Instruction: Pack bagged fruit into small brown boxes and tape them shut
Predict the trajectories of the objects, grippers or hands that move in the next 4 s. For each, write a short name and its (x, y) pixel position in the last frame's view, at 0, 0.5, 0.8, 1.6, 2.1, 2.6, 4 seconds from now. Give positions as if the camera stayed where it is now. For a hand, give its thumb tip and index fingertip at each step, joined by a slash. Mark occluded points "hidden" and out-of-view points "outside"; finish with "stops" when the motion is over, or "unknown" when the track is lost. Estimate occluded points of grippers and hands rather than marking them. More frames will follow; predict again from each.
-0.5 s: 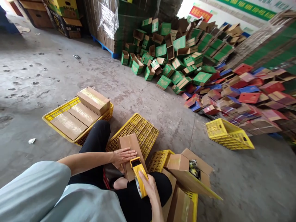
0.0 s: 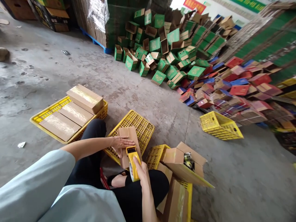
yellow tape dispenser: (134, 164) (136, 174) (136, 174) (136, 174) (137, 182) (138, 188) (140, 192)
left hand: (125, 158)/(134, 150) (126, 157)/(134, 148) (125, 164)/(135, 152) (124, 164)/(134, 155) (122, 170)/(136, 160) (123, 171)/(136, 161) (129, 136)/(128, 129)
right hand: (134, 158)/(133, 166) (136, 164)/(135, 172) (136, 166)/(135, 173) (135, 168)/(136, 175) (136, 173)/(136, 181) (138, 178)/(137, 187) (139, 179)/(139, 190)

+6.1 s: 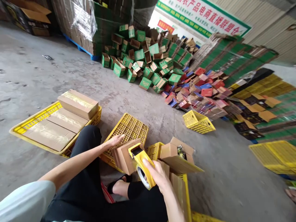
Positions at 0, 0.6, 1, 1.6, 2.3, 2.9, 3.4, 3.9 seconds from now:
small brown cardboard box: hidden (126, 157) (127, 152) (131, 152) (132, 153) (131, 153) (127, 152) (125, 162)
yellow tape dispenser: (143, 166) (143, 164) (146, 170) (146, 172) (152, 184) (150, 188) (144, 179) (132, 164)
right hand: (143, 158)/(145, 166) (141, 154)/(142, 163) (145, 161)/(145, 168) (146, 164)/(145, 171) (153, 175)/(151, 179) (151, 180)/(148, 186) (145, 171)/(144, 178) (129, 158)/(132, 164)

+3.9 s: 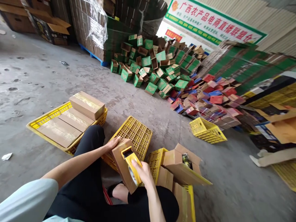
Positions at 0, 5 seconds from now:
small brown cardboard box: (127, 164) (129, 157)
yellow tape dispenser: (133, 166) (135, 184)
left hand: (123, 136)/(124, 139) (120, 168)/(136, 162)
right hand: (131, 160)/(133, 167) (136, 175)/(132, 183)

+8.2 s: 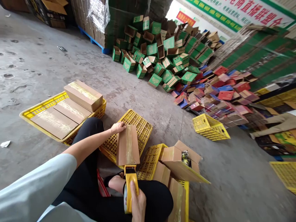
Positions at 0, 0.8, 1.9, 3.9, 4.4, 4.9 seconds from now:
small brown cardboard box: (128, 146) hidden (128, 142) (134, 145) (135, 138) (134, 138)
yellow tape dispenser: (131, 189) (139, 210) (146, 150) (149, 179) (147, 163) (149, 159)
right hand: (131, 179)/(127, 189) (143, 198)/(138, 210) (151, 140)/(149, 152) (152, 172)/(150, 177) (149, 154)/(145, 163) (150, 151)/(147, 159)

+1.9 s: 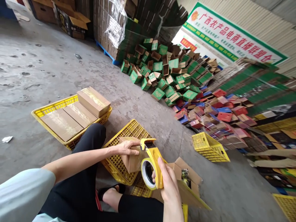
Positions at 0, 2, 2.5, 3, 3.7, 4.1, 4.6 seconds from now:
small brown cardboard box: (132, 154) (137, 157) (138, 150) (137, 150) (131, 156) (132, 157) (134, 155)
yellow tape dispenser: (153, 165) (151, 195) (150, 178) (151, 174) (149, 177) (150, 179) (156, 191)
left hand: (139, 155)/(144, 147) (137, 162)/(148, 148) (136, 150)/(148, 141) (132, 162)/(149, 147) (128, 169)/(142, 151) stops
right hand: (158, 156)/(154, 167) (155, 188)/(152, 194) (153, 169)/(148, 177) (153, 166)/(149, 174) (151, 168)/(148, 176) (151, 171)/(150, 178) (158, 185)/(155, 188)

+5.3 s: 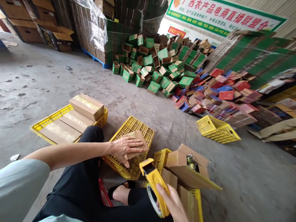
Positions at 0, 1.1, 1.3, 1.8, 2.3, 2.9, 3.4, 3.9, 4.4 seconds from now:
small brown cardboard box: (133, 148) (132, 147) (130, 148) (126, 148) (123, 148) (124, 146) (126, 150) stops
yellow tape dispenser: (156, 188) (150, 189) (145, 179) (150, 182) (129, 150) (128, 142) (134, 152) (133, 154) (136, 163)
left hand: (129, 166)/(142, 149) (133, 167)/(144, 152) (134, 134)/(132, 133) unknown
right hand: (155, 179)/(154, 183) (151, 182)/(149, 188) (144, 171)/(143, 178) (148, 172)/(150, 181) (125, 145)/(128, 150) (126, 137)/(127, 143) (131, 146)/(133, 152) (131, 148)/(133, 155) (134, 156)/(137, 163)

